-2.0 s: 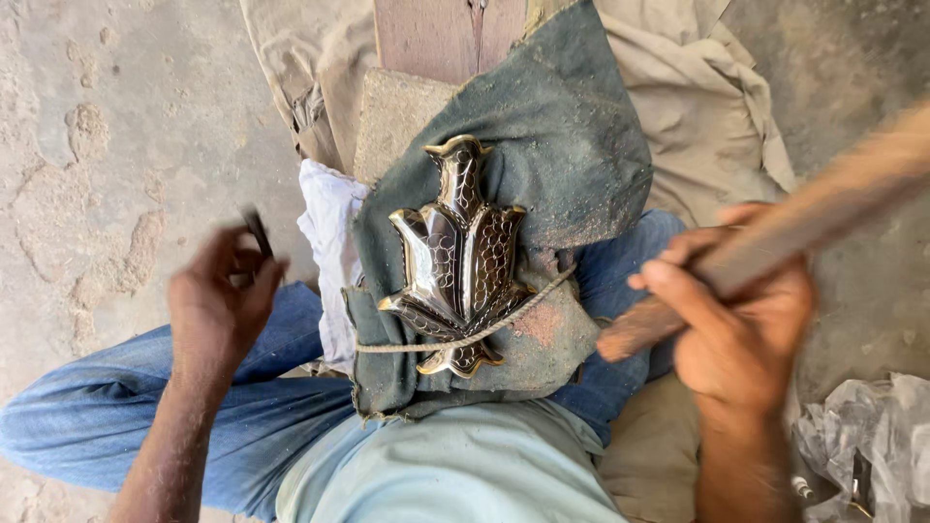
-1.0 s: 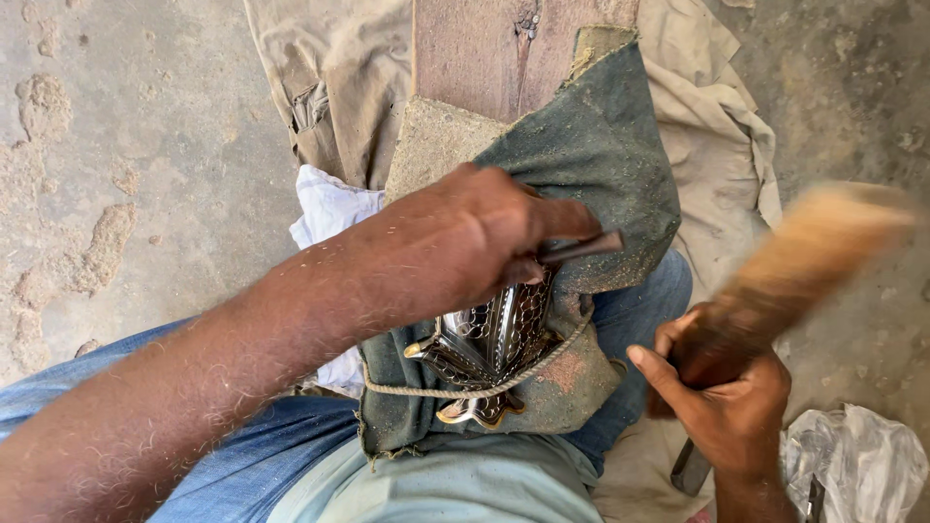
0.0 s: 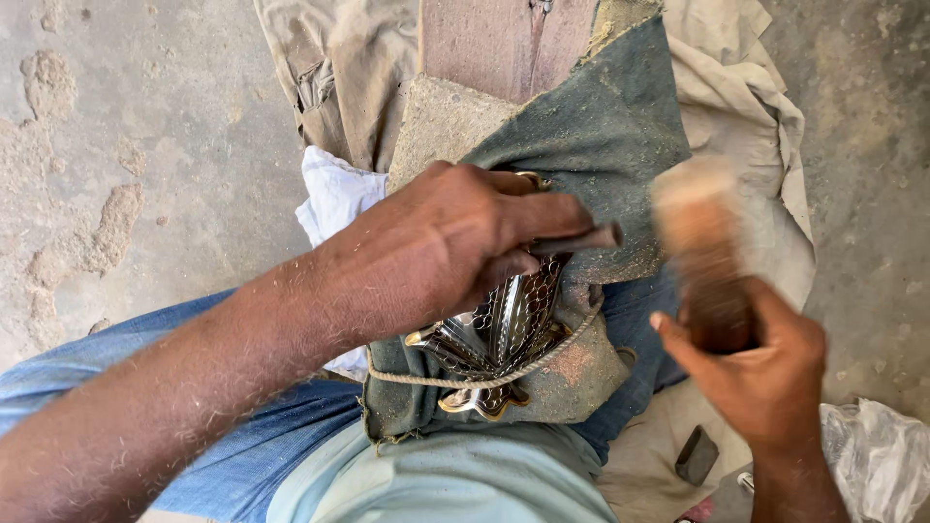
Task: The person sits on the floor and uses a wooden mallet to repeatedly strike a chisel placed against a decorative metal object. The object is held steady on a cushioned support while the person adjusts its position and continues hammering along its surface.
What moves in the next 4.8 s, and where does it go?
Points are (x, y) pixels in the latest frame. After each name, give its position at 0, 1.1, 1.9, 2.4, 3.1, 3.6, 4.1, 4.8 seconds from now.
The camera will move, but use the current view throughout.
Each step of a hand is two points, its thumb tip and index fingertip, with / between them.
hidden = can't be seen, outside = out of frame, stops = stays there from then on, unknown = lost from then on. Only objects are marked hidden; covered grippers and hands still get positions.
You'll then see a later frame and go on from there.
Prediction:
wooden mallet stick: (708, 261) (805, 71) (706, 91) (713, 89) (695, 49) (586, 38) (866, 110) (860, 384)
small dark metal chisel: (571, 243) (452, 186) (502, 197) (493, 208) (434, 184) (455, 179) (516, 183) (584, 250)
left hand: (555, 267)/(601, 223) (485, 230)/(446, 201) (507, 248)/(501, 176) (505, 253)/(486, 203) (474, 222)/(426, 203) (483, 231)/(452, 178) (510, 236)/(515, 166) (540, 276)/(613, 229)
right hand: (672, 318)/(695, 308) (744, 183)/(718, 98) (716, 185)/(724, 75) (775, 216)/(726, 138) (754, 153)/(736, 29) (669, 118)/(607, 11) (769, 234)/(783, 152) (704, 421)/(781, 331)

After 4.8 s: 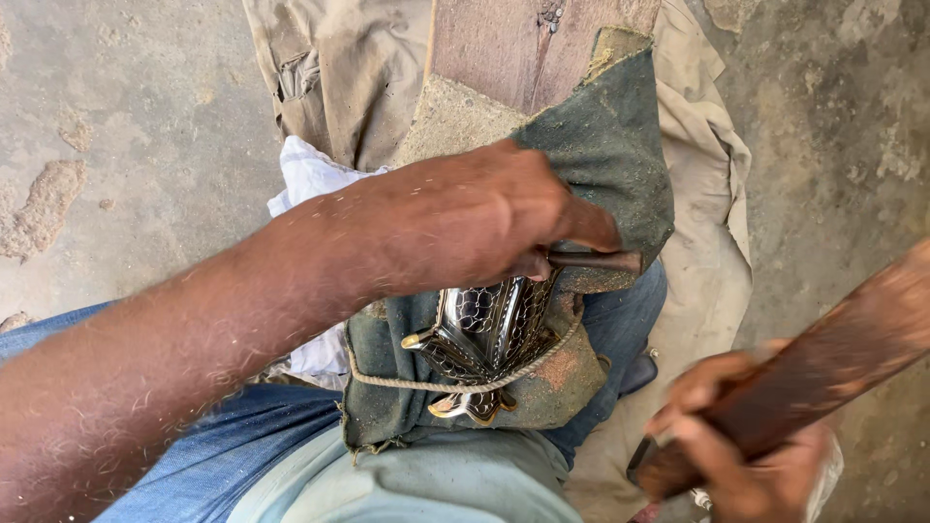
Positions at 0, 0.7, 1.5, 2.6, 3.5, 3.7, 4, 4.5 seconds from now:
wooden mallet stick: (799, 381) (674, 398) (843, 255) (627, 107) (593, 131) (747, 42) (896, 133) (683, 387)
small dark metal chisel: (589, 260) (584, 299) (553, 220) (461, 184) (442, 202) (441, 202) (480, 176) (572, 275)
left hand: (547, 282)/(616, 243) (550, 271)/(623, 283) (528, 260)/(575, 195) (483, 231)/(453, 195) (474, 231)/(438, 217) (473, 229)/(437, 220) (489, 231)/(484, 166) (525, 301)/(613, 261)
right hand: (675, 415)/(736, 337) (609, 437)/(644, 419) (720, 332)/(762, 273) (709, 120)/(685, 101) (675, 130)/(644, 68) (733, 164)/(699, 88) (780, 230)/(799, 163) (609, 423)/(644, 401)

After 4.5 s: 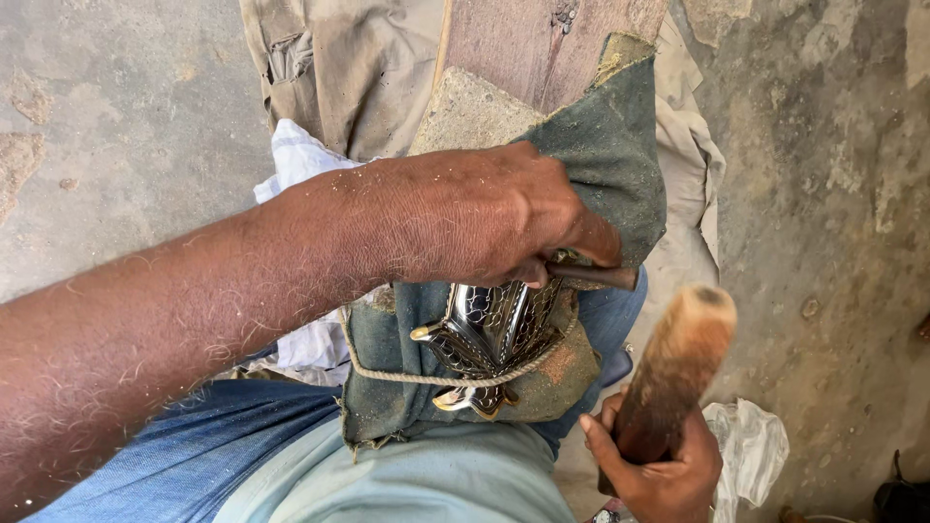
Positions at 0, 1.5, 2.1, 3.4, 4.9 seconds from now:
wooden mallet stick: (668, 381) (698, 279) (723, 173) (686, 153) (692, 388)
small dark metal chisel: (589, 273) (567, 213) (534, 185) (492, 182) (585, 261)
left hand: (541, 297)/(627, 261) (537, 250)/(591, 188) (515, 237)/(543, 163) (499, 227)/(480, 192) (546, 286)/(626, 240)
right hand: (598, 415)/(632, 394) (658, 347)/(681, 301) (691, 273)/(714, 227) (728, 218)/(707, 114) (606, 410)/(635, 389)

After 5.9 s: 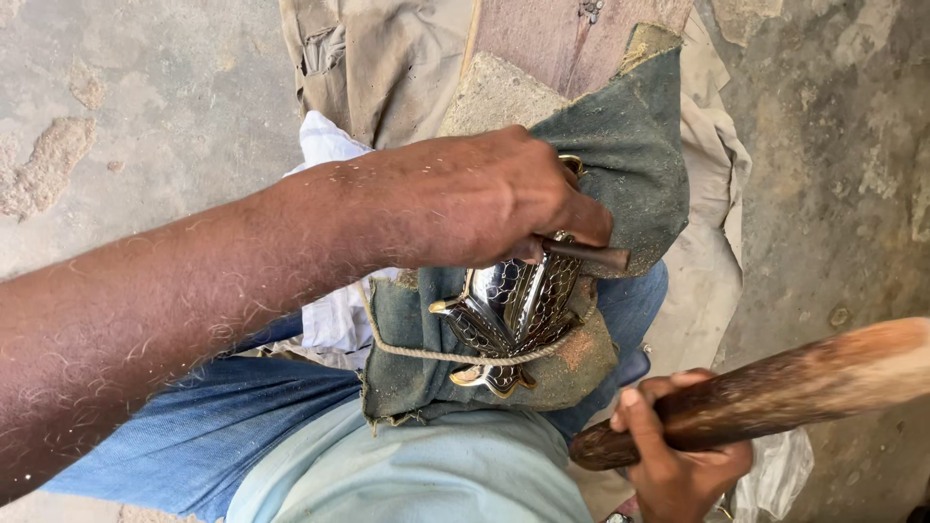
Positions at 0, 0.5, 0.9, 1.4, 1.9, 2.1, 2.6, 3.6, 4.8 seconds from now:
wooden mallet stick: (763, 395) (676, 298) (845, 290) (874, 137) (781, 41) (728, 38) outside (722, 301) (813, 184)
small dark metal chisel: (581, 253) (567, 220) (541, 191) (511, 174) (464, 164) (463, 159) (463, 154) (540, 233) (518, 165)
left hand: (552, 261)/(610, 231) (544, 231)/(581, 199) (522, 232)/(555, 171) (505, 225)/(510, 154) (485, 206)/(465, 149) (483, 204)/(464, 152) (485, 198)/(461, 157) (522, 260)/(566, 215) (514, 219)/(524, 151)
right hand: (631, 395)/(668, 379) (646, 361)/(675, 349) (710, 332)/(783, 260) (742, 242)/(766, 181) (749, 150)/(741, 106) (736, 131)/(703, 63) (697, 113)/(636, 39) (732, 373)/(781, 343) (745, 318)/(798, 236)

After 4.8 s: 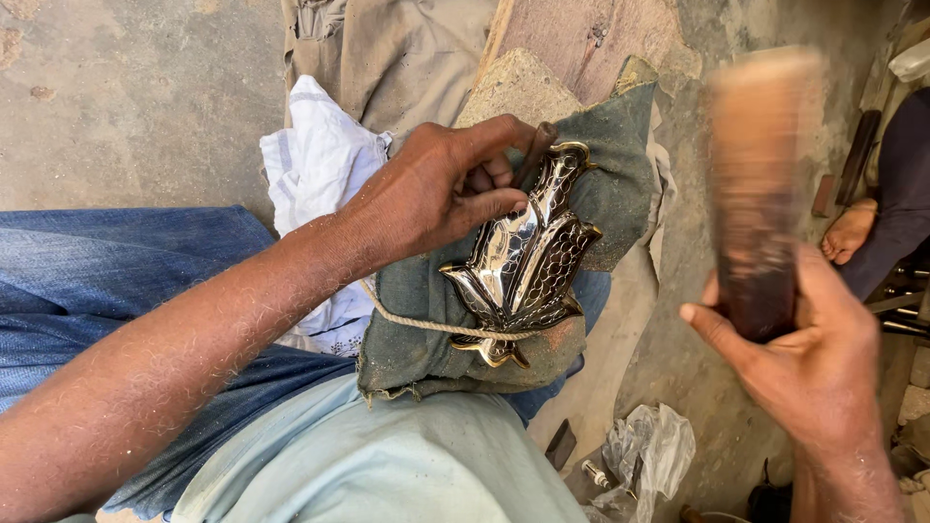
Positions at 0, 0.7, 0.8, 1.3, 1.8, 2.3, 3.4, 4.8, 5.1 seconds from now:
wooden mallet stick: (760, 203) (698, 238) (797, 183) (679, 233) (789, 118) (771, 88) outside (833, 98) (740, 97)
small dark metal chisel: (532, 160) (542, 197) (538, 198) (524, 195) (533, 136) (535, 145) (468, 126) (523, 105) (528, 120)
left hand: (521, 209)/(539, 148) (525, 223)/(554, 178) (524, 224)/(552, 180) (519, 222)/(542, 173) (521, 188)/(541, 123) (521, 187)/(548, 118) (497, 166)/(470, 137) (526, 163)/(537, 97) (523, 171)/(539, 100)
right hand: (703, 307)/(746, 243) (734, 285)/(767, 217) (741, 280)/(790, 221) (745, 285)/(766, 226) (730, 244)/(766, 207) (739, 197)/(745, 140) (686, 43)/outside (759, 173)/(783, 101) (747, 196)/(764, 151)

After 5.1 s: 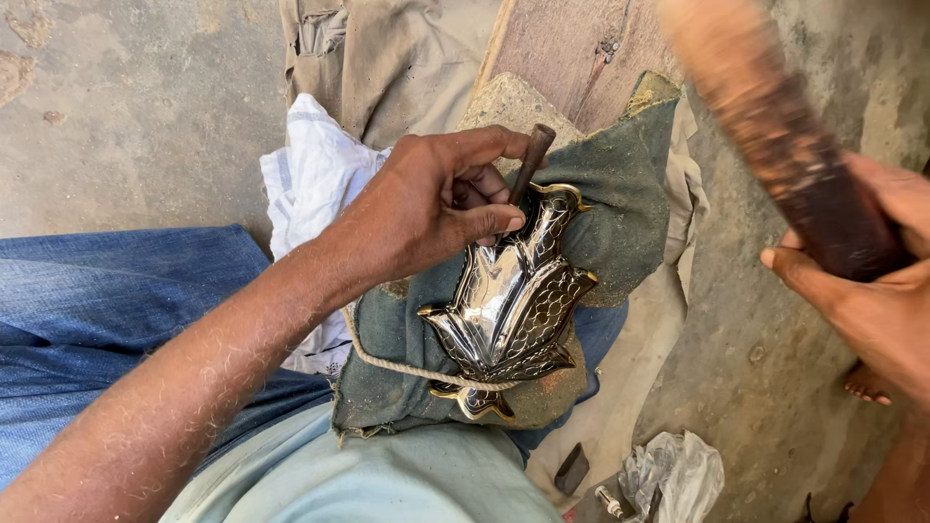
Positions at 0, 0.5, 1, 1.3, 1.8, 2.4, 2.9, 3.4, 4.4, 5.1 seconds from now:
wooden mallet stick: (777, 138) (724, 149) (679, 100) (777, 65) (642, 104) (711, 35) (613, 85) (742, 180) (715, 347) (798, 327)
small dark metal chisel: (527, 167) (540, 178) (510, 167) (499, 170) (483, 170) (467, 166) (483, 165) (531, 183) (578, 264) (541, 165)
left hand: (520, 222)/(541, 146) (525, 225)/(545, 164) (515, 221)/(510, 154) (511, 220)/(497, 172) (502, 218)/(478, 179) (497, 205)/(470, 178) (508, 210)/(479, 191) (529, 226)/(537, 161) (547, 285)/(607, 254) (517, 234)/(547, 172)
right hand: (775, 248)/(799, 201) (773, 230)/(776, 182) (733, 183)/(720, 127) (744, 129)/(752, 79) (723, 123)/(693, 58) (758, 121)/(748, 78) (698, 100)/(656, 33) (805, 249)/(821, 177) (774, 394)/(780, 370) (668, 384)/(689, 366)

